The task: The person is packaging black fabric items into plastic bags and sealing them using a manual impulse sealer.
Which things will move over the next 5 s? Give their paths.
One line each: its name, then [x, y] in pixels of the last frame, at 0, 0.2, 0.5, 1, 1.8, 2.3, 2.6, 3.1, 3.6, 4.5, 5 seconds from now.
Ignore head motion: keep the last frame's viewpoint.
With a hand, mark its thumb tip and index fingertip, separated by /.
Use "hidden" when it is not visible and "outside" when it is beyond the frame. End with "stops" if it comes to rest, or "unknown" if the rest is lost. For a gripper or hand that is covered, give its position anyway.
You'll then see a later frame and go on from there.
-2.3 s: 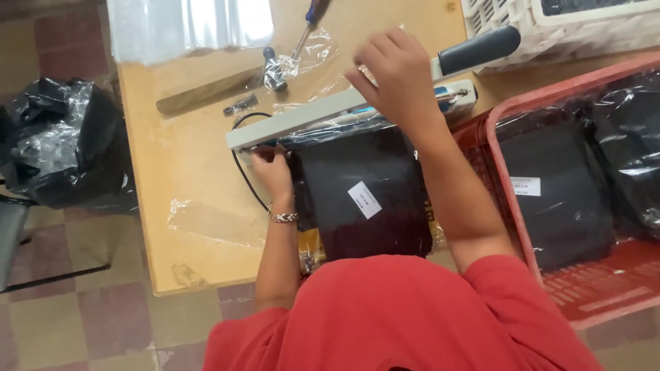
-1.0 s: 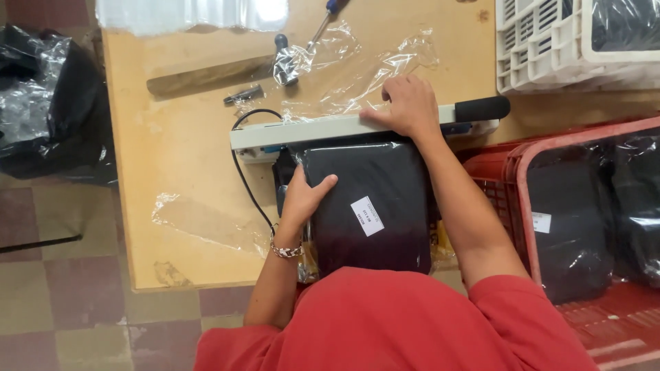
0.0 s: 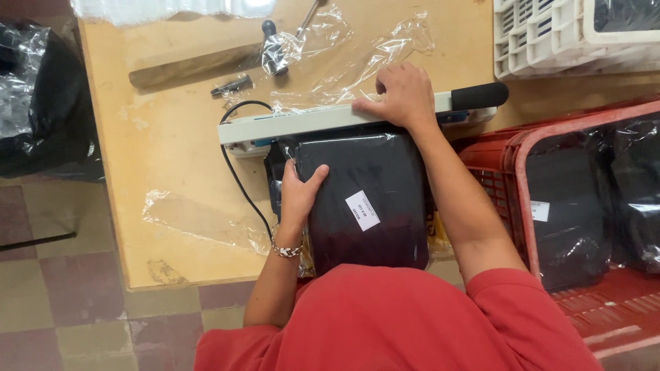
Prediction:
impulse sealer arm with black handle: [363, 114] [363, 115] [363, 114] [363, 113] [362, 109] [357, 107] [359, 100] [446, 118] stops
black item in labeled clear bag: [365, 202] [363, 202] [363, 202] [364, 203] [365, 206] [355, 211] [342, 238] [342, 214] outside outside outside
left hand: [325, 165]/[310, 159] [325, 165]/[308, 157] [328, 166]/[311, 158] [328, 167]/[314, 159] [330, 169]/[315, 160] [320, 170]/[307, 167] [297, 218]/[275, 207] [286, 274]/[195, 241] unknown
right hand: [355, 102]/[384, 96] [354, 103]/[383, 95] [353, 104]/[384, 96] [352, 102]/[383, 96] [351, 99]/[384, 97] [345, 102]/[379, 96] [347, 96]/[378, 89] outside/[552, 60] outside outside unknown

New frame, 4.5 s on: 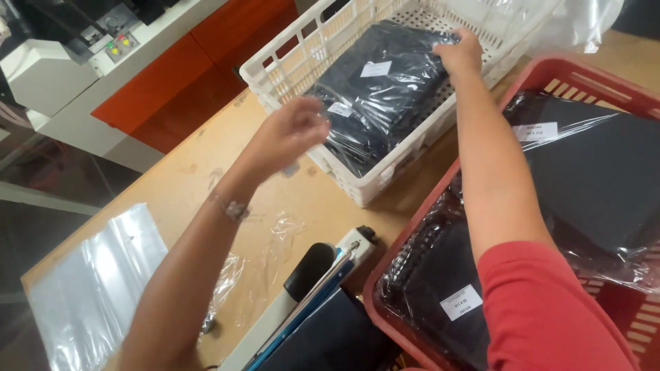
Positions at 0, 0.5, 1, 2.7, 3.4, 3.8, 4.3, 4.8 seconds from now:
black item in labeled clear bag: [390, 74] [409, 80] stops
black item in labeled clear bag: [583, 170] [583, 170] [583, 170] outside outside outside outside outside
clear plastic offcut strip: hidden hidden hidden hidden hidden outside [144, 359] [165, 337]
left hand: [327, 131]/[322, 107] outside [517, 324]/[513, 308] outside outside outside outside outside

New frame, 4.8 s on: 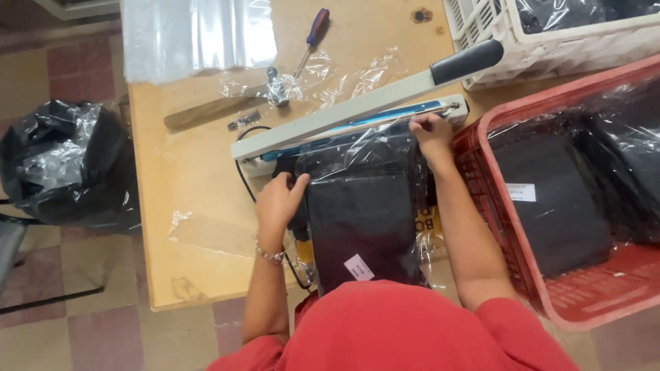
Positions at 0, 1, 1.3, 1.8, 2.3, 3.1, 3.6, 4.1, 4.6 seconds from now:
impulse sealer arm with black handle: [366, 104] [366, 104] [366, 104] [366, 104] [366, 104] [360, 100] [350, 124] [353, 126] [354, 128]
black item in labeled clear bag: [363, 225] [357, 227] [354, 233] [359, 226] [355, 208] [352, 203] [351, 199] stops
left hand: [305, 173]/[294, 180] [278, 154]/[279, 152] [268, 161]/[277, 162] [288, 174]/[289, 171] [278, 153]/[272, 155] [279, 157]/[271, 159] [277, 161]/[268, 165] [323, 175]/[304, 185] [318, 173]/[307, 174]
right hand: [410, 124]/[412, 122] [413, 107]/[413, 103] [419, 107]/[420, 104] [415, 137]/[412, 135] [410, 111]/[417, 109] [346, 97]/[362, 100] [339, 98]/[358, 105] [336, 117]/[361, 110] [337, 122]/[365, 110]

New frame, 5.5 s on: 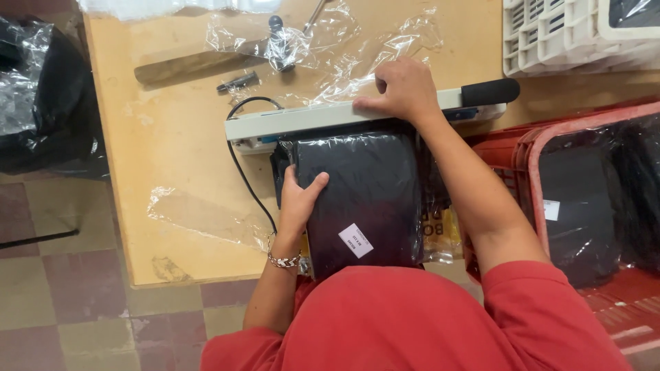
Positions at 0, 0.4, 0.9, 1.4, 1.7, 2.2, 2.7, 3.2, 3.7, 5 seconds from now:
impulse sealer arm with black handle: [371, 110] [371, 111] [371, 109] [369, 110] [369, 109] [385, 95] [384, 114] stops
black item in labeled clear bag: [361, 201] [359, 203] [359, 203] [359, 212] [358, 221] [352, 271] outside outside outside outside
black item in labeled clear bag: [577, 216] [577, 216] [577, 216] [577, 216] [577, 216] [577, 216] [577, 216] [577, 216] [577, 216] [569, 239]
left hand: [325, 173]/[303, 161] [324, 174]/[300, 162] [321, 174]/[298, 164] [319, 176]/[305, 168] [333, 183]/[303, 173] [327, 250]/[298, 230] unknown
right hand: [355, 102]/[389, 94] [355, 101]/[387, 94] [355, 101]/[387, 94] [352, 99]/[386, 95] [346, 99]/[380, 92] [342, 92]/[376, 77] [591, 196]/[554, 95] outside [616, 263]/outside [573, 256]/[579, 233]

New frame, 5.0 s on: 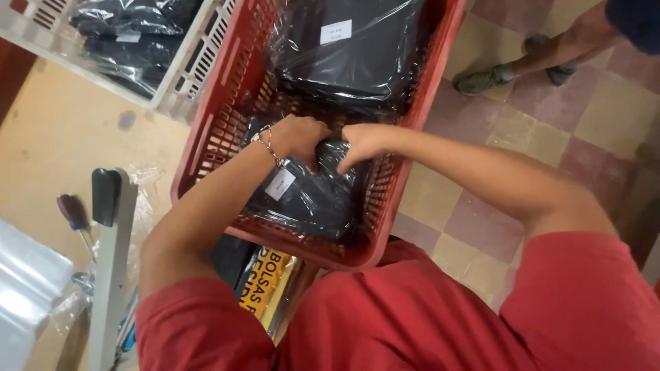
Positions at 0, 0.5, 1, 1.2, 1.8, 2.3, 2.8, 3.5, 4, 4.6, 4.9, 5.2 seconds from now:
black item in labeled clear bag: [307, 185] [315, 175] [321, 123] [324, 109] outside [220, 342] [236, 317] [191, 361] [227, 327] [228, 336] [234, 329] [236, 332]
clear plastic offcut strip: hidden hidden hidden hidden hidden hidden [199, 292] [76, 318] [53, 228] stops
left hand: [314, 176]/[326, 147] [328, 227]/[312, 209] [325, 180]/[316, 185] [321, 141]/[335, 132] outside [201, 354]/[187, 350] [157, 317]/[161, 312] outside [137, 364]/outside [152, 329]/[162, 332] [158, 334]/[162, 330] [142, 330]/[147, 327]
right hand: [337, 180]/[345, 149] [316, 170]/[316, 150] [322, 107]/[317, 57] [323, 85]/[322, 19] [244, 297]/[202, 226] [243, 271]/[237, 230] [181, 207]/[181, 183] [188, 261]/[177, 240] [191, 219]/[195, 219] [177, 215]/[175, 214] [206, 222]/[201, 218] [185, 215]/[186, 213]

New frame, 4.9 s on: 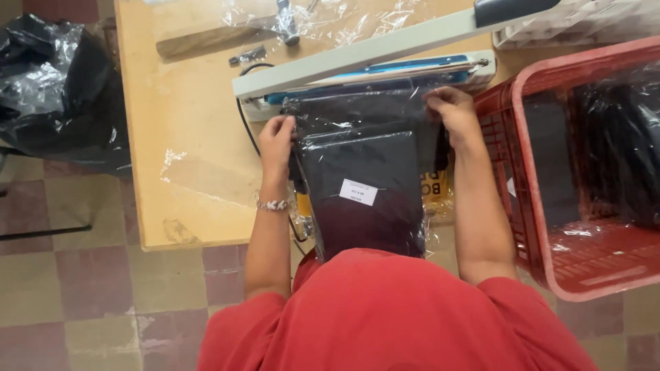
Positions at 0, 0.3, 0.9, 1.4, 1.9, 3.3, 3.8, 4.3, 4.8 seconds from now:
impulse sealer arm with black handle: [392, 44] [392, 44] [392, 44] [392, 44] [392, 44] [392, 44] [383, 52] [364, 78] [349, 83]
black item in labeled clear bag: [363, 190] [364, 193] [365, 191] [364, 191] [364, 179] [366, 165] [365, 166] [360, 163] [350, 169]
left hand: [291, 117]/[292, 117] [283, 98]/[285, 101] [300, 133]/[300, 132] [293, 137]/[295, 138] [285, 107]/[282, 107] [287, 102]/[281, 100] [287, 108]/[279, 110] [284, 111]/[272, 114] [318, 130]/[302, 127]
right hand: [428, 97]/[429, 89] [437, 74]/[441, 74] [441, 107]/[429, 110] [438, 108]/[433, 109] [434, 81]/[442, 82] [425, 63]/[429, 64] [352, 23]/[375, 31] [359, 49]/[374, 62] [344, 65]/[372, 64]

